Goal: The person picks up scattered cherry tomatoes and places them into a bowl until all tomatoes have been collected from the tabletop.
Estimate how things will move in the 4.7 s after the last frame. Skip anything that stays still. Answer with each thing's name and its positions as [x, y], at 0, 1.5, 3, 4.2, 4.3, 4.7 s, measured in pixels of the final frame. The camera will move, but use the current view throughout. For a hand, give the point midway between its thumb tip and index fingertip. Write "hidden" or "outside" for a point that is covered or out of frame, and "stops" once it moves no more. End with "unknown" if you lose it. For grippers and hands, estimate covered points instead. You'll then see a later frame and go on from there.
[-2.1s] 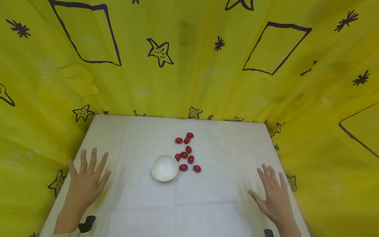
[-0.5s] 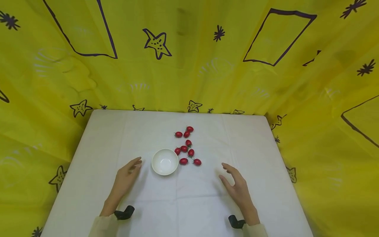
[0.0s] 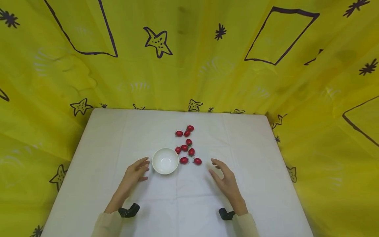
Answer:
red cherry tomato: [198, 161] [197, 161] [176, 159] [164, 161] [163, 161] [161, 163]
right hand: [214, 167] [199, 162] [178, 161] [167, 163] [166, 163] [163, 165]

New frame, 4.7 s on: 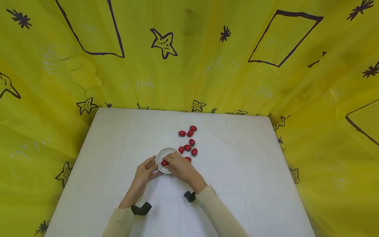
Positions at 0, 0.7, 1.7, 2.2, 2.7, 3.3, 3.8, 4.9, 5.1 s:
right hand: [167, 165] [166, 165] [166, 162] [171, 157] [181, 151] [192, 150] [195, 152] stops

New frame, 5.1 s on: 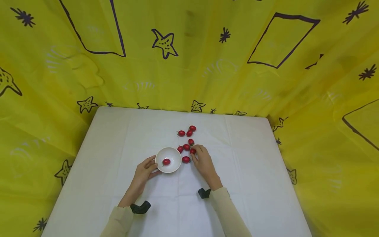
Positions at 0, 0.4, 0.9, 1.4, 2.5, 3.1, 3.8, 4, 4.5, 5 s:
red cherry tomato: [192, 151] [191, 150] [184, 151] [176, 153] [166, 160] stops
right hand: [193, 152] [192, 150] [186, 151] [178, 155] [166, 162] [168, 160] [182, 153] [185, 154] [188, 158] [188, 159]

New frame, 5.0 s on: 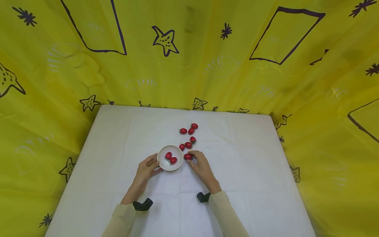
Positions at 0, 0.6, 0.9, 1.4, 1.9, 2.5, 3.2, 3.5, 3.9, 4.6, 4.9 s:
red cherry tomato: [188, 157] [188, 157] [188, 153] [182, 152] [176, 154] [173, 155] [169, 156] [168, 157] [166, 161] stops
right hand: [190, 157] [190, 157] [191, 154] [184, 153] [179, 154] [174, 156] [172, 157] [172, 158] [175, 155] [188, 144] [190, 144]

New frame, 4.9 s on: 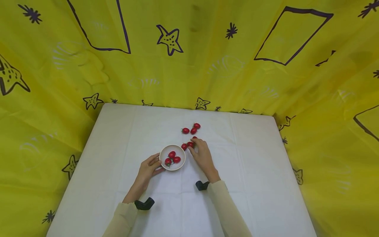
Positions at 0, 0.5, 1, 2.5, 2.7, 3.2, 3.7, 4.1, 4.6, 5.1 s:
red cherry tomato: [191, 144] [190, 145] [190, 145] [179, 151] [176, 152] [171, 156] stops
right hand: [192, 144] [192, 145] [192, 145] [181, 152] [179, 153] [173, 157] [172, 157] [171, 157] [171, 158] [177, 151]

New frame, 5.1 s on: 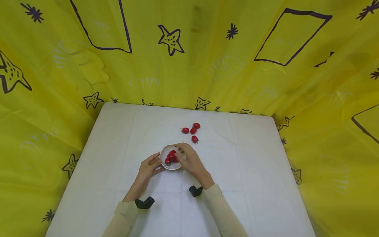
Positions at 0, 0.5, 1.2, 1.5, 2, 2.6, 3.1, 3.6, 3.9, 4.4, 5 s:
red cherry tomato: [194, 139] [194, 139] [194, 139] [194, 139] [195, 139] [196, 141] [197, 141] [197, 143] [194, 143] [185, 148] [177, 153]
right hand: [177, 151] [189, 142] [197, 138] [197, 138] [196, 139] [197, 140] [198, 141] [197, 143] [195, 143] [185, 149] [177, 154]

